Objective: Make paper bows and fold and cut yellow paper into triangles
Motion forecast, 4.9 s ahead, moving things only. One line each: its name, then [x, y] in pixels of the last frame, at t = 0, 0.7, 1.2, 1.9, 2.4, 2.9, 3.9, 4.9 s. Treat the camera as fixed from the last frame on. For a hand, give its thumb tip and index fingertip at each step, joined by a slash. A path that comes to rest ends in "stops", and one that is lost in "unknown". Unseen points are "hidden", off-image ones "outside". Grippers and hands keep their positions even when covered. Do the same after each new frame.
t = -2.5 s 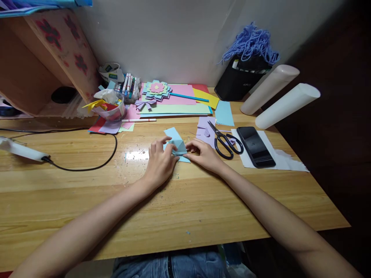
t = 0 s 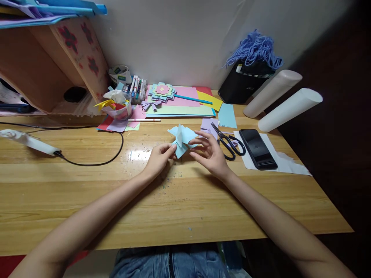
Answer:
folded light blue paper bow: [181, 141] [182, 155] [179, 150] [174, 148] [175, 149] stops
left hand: [178, 146]/[176, 156] [173, 158]/[174, 157] [173, 159]/[171, 162] [175, 160]/[170, 162] [175, 162]/[171, 162] [175, 162]/[170, 162] [173, 163]/[170, 163] [173, 159]/[171, 158]
right hand: [192, 154]/[194, 136] [183, 166]/[176, 166] [179, 159]/[178, 159] [176, 156]/[177, 157] [178, 159]/[179, 157] [178, 158]/[180, 156] [179, 159]/[181, 157] [178, 157]/[179, 159]

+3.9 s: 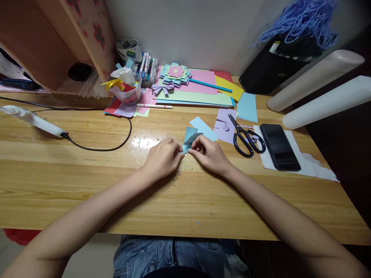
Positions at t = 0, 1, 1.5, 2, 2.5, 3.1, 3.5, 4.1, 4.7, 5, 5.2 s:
left hand: [184, 155]/[181, 154] [184, 150]/[182, 149] [185, 152]/[182, 153] [181, 150]/[186, 150] [183, 153]/[186, 151] [183, 151]/[186, 150] [181, 150]/[186, 150] [187, 141]/[188, 140] [174, 143]/[173, 138] [187, 156]/[180, 155] [191, 158]/[193, 150]
right hand: [191, 151]/[193, 149] [190, 149]/[191, 151] [194, 150]/[190, 150] [191, 152]/[189, 152] [192, 154]/[189, 155] [194, 156]/[190, 158] [204, 151]/[202, 154] [207, 147]/[203, 145] [197, 155]/[193, 154] stops

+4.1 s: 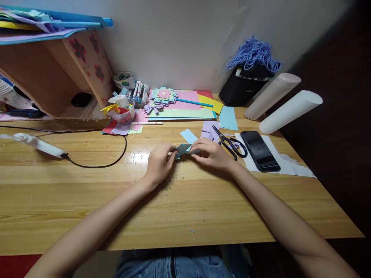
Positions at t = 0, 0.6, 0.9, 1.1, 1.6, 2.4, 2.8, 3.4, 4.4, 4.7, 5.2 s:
folded light blue paper bow: [183, 150] [174, 152] [175, 150] [176, 148] [176, 148] [178, 147] [178, 147] [178, 147] [175, 147] [175, 150] [175, 149]
left hand: [176, 152]/[177, 151] [165, 155]/[164, 150] [177, 166]/[171, 165] [181, 168]/[182, 160] [182, 161]/[178, 162] [180, 158]/[177, 159] [179, 157]/[177, 158] [179, 157]/[177, 159] [179, 161]/[179, 159] [180, 161]/[179, 161] [179, 159]/[176, 162]
right hand: [194, 156]/[190, 154] [186, 164]/[183, 164] [186, 165]/[183, 163] [186, 164]/[183, 162] [190, 160]/[189, 160] [189, 157]/[190, 158] [188, 157]/[190, 158] [186, 157]/[189, 158] [188, 156]/[187, 158] [186, 158]/[186, 160] [186, 157]/[189, 158]

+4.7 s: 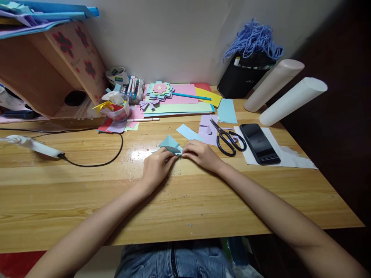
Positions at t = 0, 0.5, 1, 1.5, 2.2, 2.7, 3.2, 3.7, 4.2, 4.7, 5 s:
folded light blue paper bow: [171, 146] [171, 146] [171, 146] [171, 146] [171, 146] [171, 146] [177, 146] stops
left hand: [177, 157]/[176, 157] [176, 155]/[173, 159] [175, 156]/[173, 159] [176, 156]/[175, 157] [175, 156]/[176, 157] [174, 157]/[175, 160] [177, 158]/[177, 157] [175, 158]/[169, 156] [174, 155]/[167, 159] [174, 157]/[174, 158] [173, 159]/[173, 158]
right hand: [183, 154]/[183, 156] [183, 153]/[186, 154] [183, 151]/[187, 153] [184, 152]/[185, 154] [189, 153]/[189, 159] [185, 149]/[178, 147] [182, 148]/[181, 149] [186, 154]/[186, 156] [186, 162]/[181, 162] [182, 162]/[177, 163] [186, 161]/[181, 164]

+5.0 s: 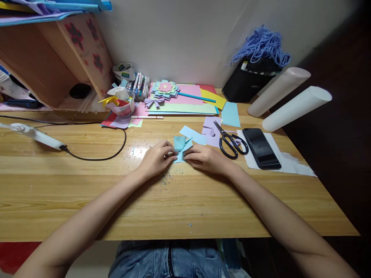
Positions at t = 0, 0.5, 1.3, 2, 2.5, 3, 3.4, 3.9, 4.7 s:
right hand: [189, 160]/[183, 163] [189, 160]/[185, 164] [186, 156]/[186, 158] [183, 156]/[186, 158] [184, 156]/[186, 158] [183, 155]/[185, 159] [182, 155]/[185, 158] [182, 157]/[185, 159] [185, 156]/[186, 159]

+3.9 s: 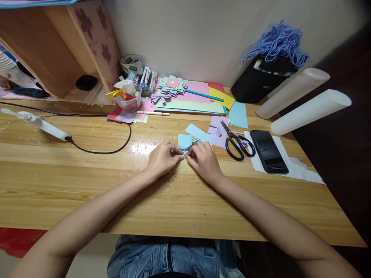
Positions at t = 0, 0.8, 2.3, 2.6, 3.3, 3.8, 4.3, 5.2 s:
folded light blue paper bow: [186, 144] [186, 144] [190, 142] [187, 145] [185, 129] [196, 115] [190, 105] [197, 113]
black scissors: [235, 141] [235, 141] [235, 141] [235, 141] [232, 139] [231, 134] [222, 143] [213, 154]
left hand: [184, 157]/[182, 155] [183, 155]/[183, 155] [184, 144]/[185, 152] [183, 145]/[184, 152] [184, 130]/[181, 139] [194, 116]/[190, 124] [186, 109]/[185, 118] [190, 118]/[189, 127]
right hand: [188, 155]/[190, 157] [191, 155]/[191, 158] [193, 145]/[196, 151] [193, 143]/[193, 148] [232, 141]/[233, 138] [230, 139]/[234, 137] [240, 141]/[206, 147] [229, 155]/[197, 161]

